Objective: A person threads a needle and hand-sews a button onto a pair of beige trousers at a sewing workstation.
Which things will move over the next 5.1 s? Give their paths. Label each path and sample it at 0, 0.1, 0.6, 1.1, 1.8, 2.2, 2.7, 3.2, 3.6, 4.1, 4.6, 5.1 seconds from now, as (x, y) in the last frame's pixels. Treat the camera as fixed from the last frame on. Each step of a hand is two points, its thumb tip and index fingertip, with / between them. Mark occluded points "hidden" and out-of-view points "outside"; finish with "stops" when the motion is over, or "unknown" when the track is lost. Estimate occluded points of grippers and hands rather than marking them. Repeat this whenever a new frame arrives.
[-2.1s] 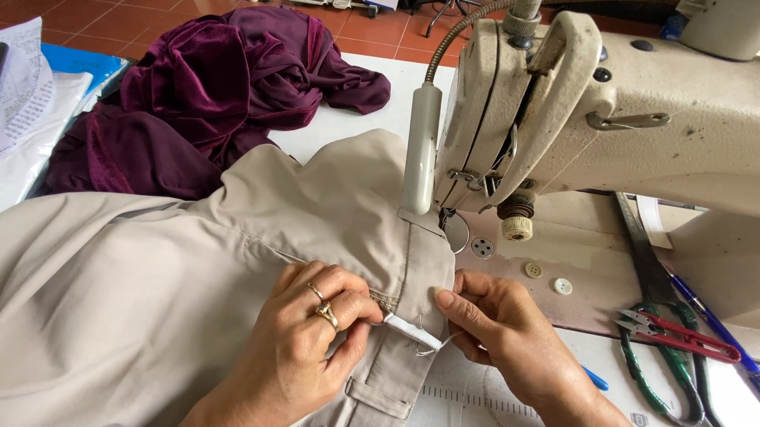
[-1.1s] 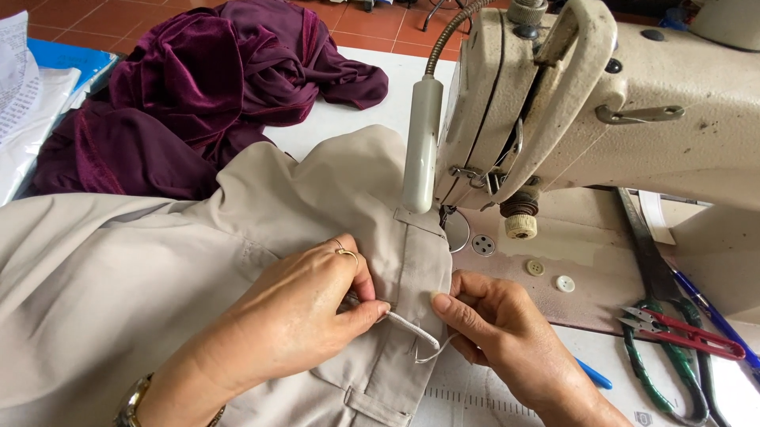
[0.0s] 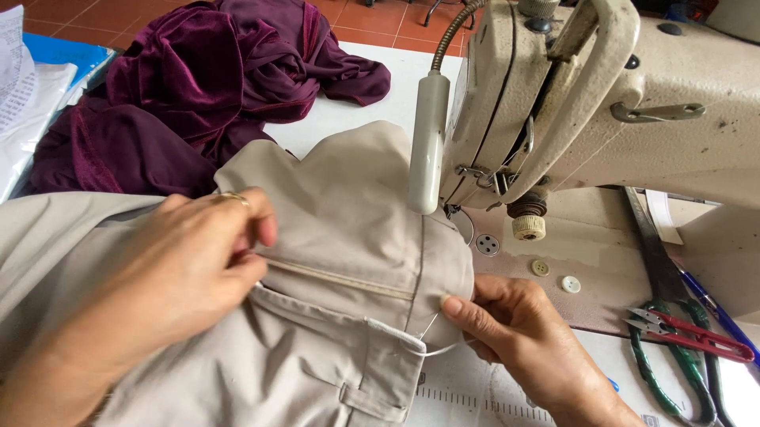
beige trousers: (267, 291) (268, 291) (217, 288) (217, 299) (213, 307) (208, 310) (216, 310) (220, 305) (225, 304) (223, 310) (229, 311) (241, 307)
sewing needle with white thread: (430, 330) (428, 338) (442, 379) (427, 374) (405, 366) (395, 406) (411, 410) (439, 395) (456, 380) (480, 372) (427, 378) (428, 382)
blue seam ripper: (613, 384) (613, 384) (613, 384) (613, 384) (613, 384) (613, 384) (613, 384) (613, 384) hidden hidden hidden (577, 362)
left hand: (258, 262)/(271, 256) (253, 263)/(265, 248) (376, 361)/(395, 355) (371, 367)/(389, 368) (347, 396)/(361, 406) (344, 402)/(358, 407) (343, 394)/(356, 405) (344, 393)/(357, 400) (341, 399)/(345, 406) (330, 421)/(365, 410) (401, 421)/(381, 426) (408, 385)/(384, 392)
right hand: (441, 302)/(465, 336) (436, 303)/(462, 338) (448, 295)/(448, 339) (426, 355)/(412, 342) (418, 341)/(411, 339) (411, 425)/(407, 401) (418, 417)/(418, 423) (463, 396)/(461, 411) (485, 378)/(492, 394) (503, 372)/(512, 388) (522, 370)/(517, 365) (592, 387)/(568, 340)

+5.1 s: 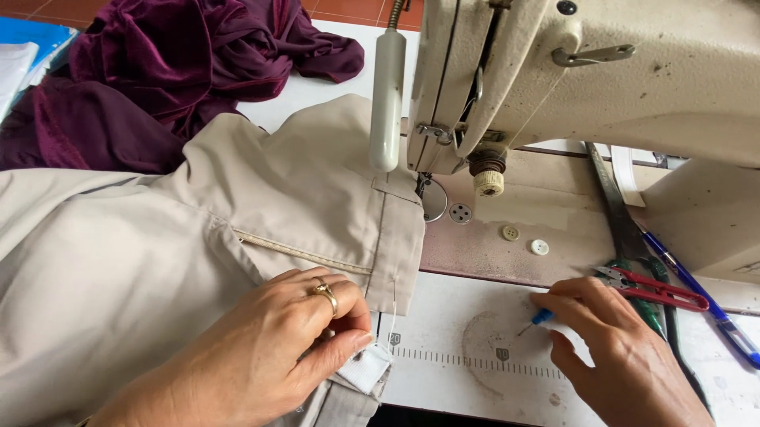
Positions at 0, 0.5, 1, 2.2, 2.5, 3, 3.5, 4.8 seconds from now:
beige trousers: (199, 255) (240, 234) (201, 256) (186, 260) (196, 254) (335, 214) (240, 236) (240, 236)
sewing needle with white thread: (391, 330) (388, 326) (389, 330) (379, 331) (404, 337) (659, 397) (527, 360) (504, 342)
red thread snips: (653, 289) (653, 289) (631, 290) (452, 349) (489, 333) outside (703, 393) (598, 282)
left hand: (371, 333)/(349, 340) (366, 336)/(353, 334) (366, 334)/(350, 339) (368, 337)/(349, 342) (380, 330)/(370, 329) (378, 324)/(394, 312) (501, 383)/(516, 396) (520, 309)/(514, 324)
right hand: (556, 340)/(534, 298) (679, 309)/(668, 281) (618, 310)/(597, 273) (395, 367)/(394, 333) (424, 342)/(425, 350) (678, 407)/(687, 419) (585, 378)/(596, 379) (581, 289)/(544, 279)

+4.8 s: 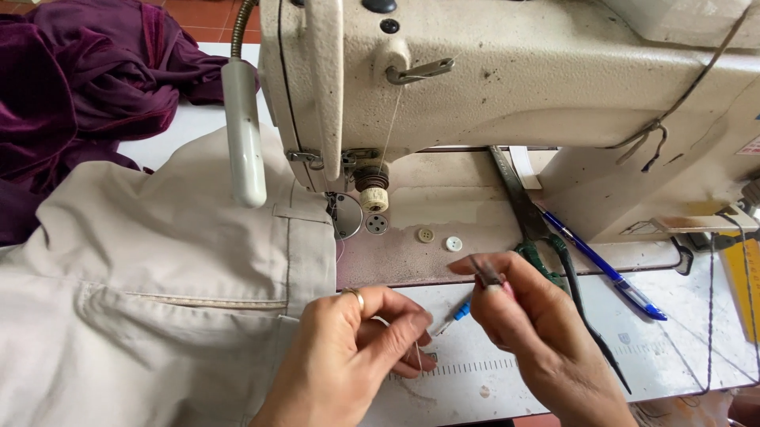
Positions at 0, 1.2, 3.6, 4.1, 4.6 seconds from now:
sewing needle with white thread: (418, 356) (403, 380) hidden hidden (359, 330)
red thread snips: (490, 280) (506, 316) outside outside (562, 283)
right hand: (481, 288)/(452, 282) (459, 324)/(443, 300) outside outside (547, 288)/(545, 270)

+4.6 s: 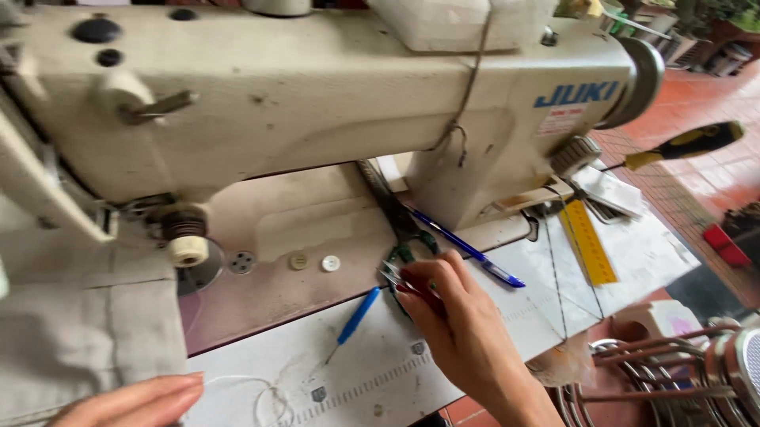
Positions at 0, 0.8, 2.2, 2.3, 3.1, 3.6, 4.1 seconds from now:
beige trousers: (83, 314) outside outside outside outside outside outside
red thread snips: (416, 287) (326, 233) (323, 232) (323, 232) (339, 239) stops
left hand: outside/(189, 402) outside/(80, 404) outside/(98, 401) outside/(100, 400) outside/(82, 413) outside outside
right hand: (407, 294)/(406, 275) (320, 241)/(332, 227) (317, 241)/(326, 224) (317, 241)/(326, 224) (282, 268)/(275, 261) (197, 357)/(195, 358) (155, 376)/(170, 385)

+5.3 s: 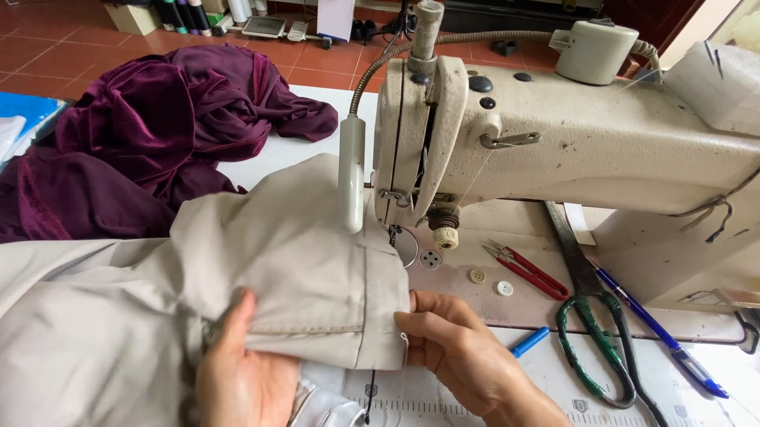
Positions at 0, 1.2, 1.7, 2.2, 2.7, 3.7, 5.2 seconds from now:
beige trousers: (202, 302) (239, 299) (245, 291) (250, 288) (255, 287) (251, 290) (250, 292)
sewing needle with white thread: (403, 337) (414, 291) (435, 308) (448, 340) (472, 345) (464, 332) (412, 310)
left hand: (244, 293)/(269, 264) (399, 299)/(409, 277) (393, 303)/(399, 281) (399, 295)/(395, 272) (401, 287)/(385, 263) (400, 289)/(389, 275) (405, 296)/(382, 257)
right hand: (396, 316)/(401, 327) (410, 286)/(410, 297) (458, 298)/(431, 301) (465, 349)/(460, 353) (495, 353)/(487, 351) (473, 335)/(469, 328) (415, 319)/(416, 325)

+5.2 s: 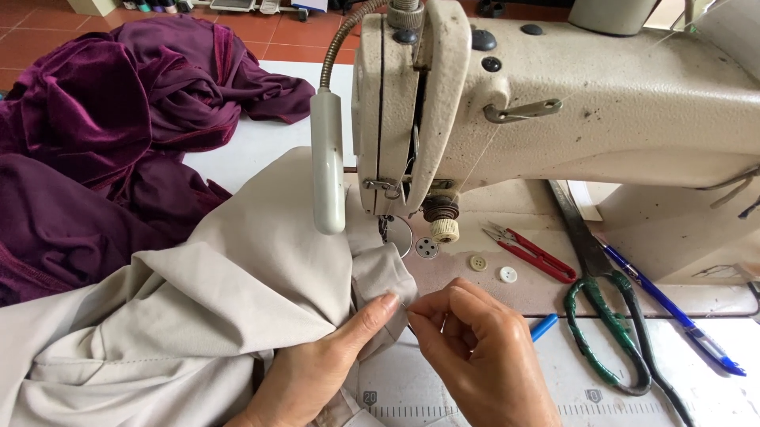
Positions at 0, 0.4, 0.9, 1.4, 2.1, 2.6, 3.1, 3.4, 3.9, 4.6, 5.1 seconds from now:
sewing needle with white thread: (406, 311) (400, 307) (396, 308) (394, 309) (393, 308) (395, 311) (398, 310) (400, 309) (401, 311) (408, 304) (426, 321)
left hand: (397, 299)/(368, 255) (390, 296)/(363, 248) (383, 295)/(367, 261) (380, 296)/(350, 306) (375, 293)/(360, 295) (375, 294)/(368, 284) (380, 295)/(383, 277) (383, 297)/(382, 263) (382, 298)/(386, 262) (355, 322)/(366, 278) (354, 278)/(365, 268)
right hand: (411, 320)/(412, 326) (408, 322)/(406, 324) (409, 323)/(398, 316) (410, 324)/(396, 317) (411, 325)/(394, 314) (403, 319)/(401, 326) (404, 314)/(404, 331) (404, 316)/(405, 329) (407, 317)/(409, 330) (463, 295)/(423, 293) (445, 371)/(442, 311)

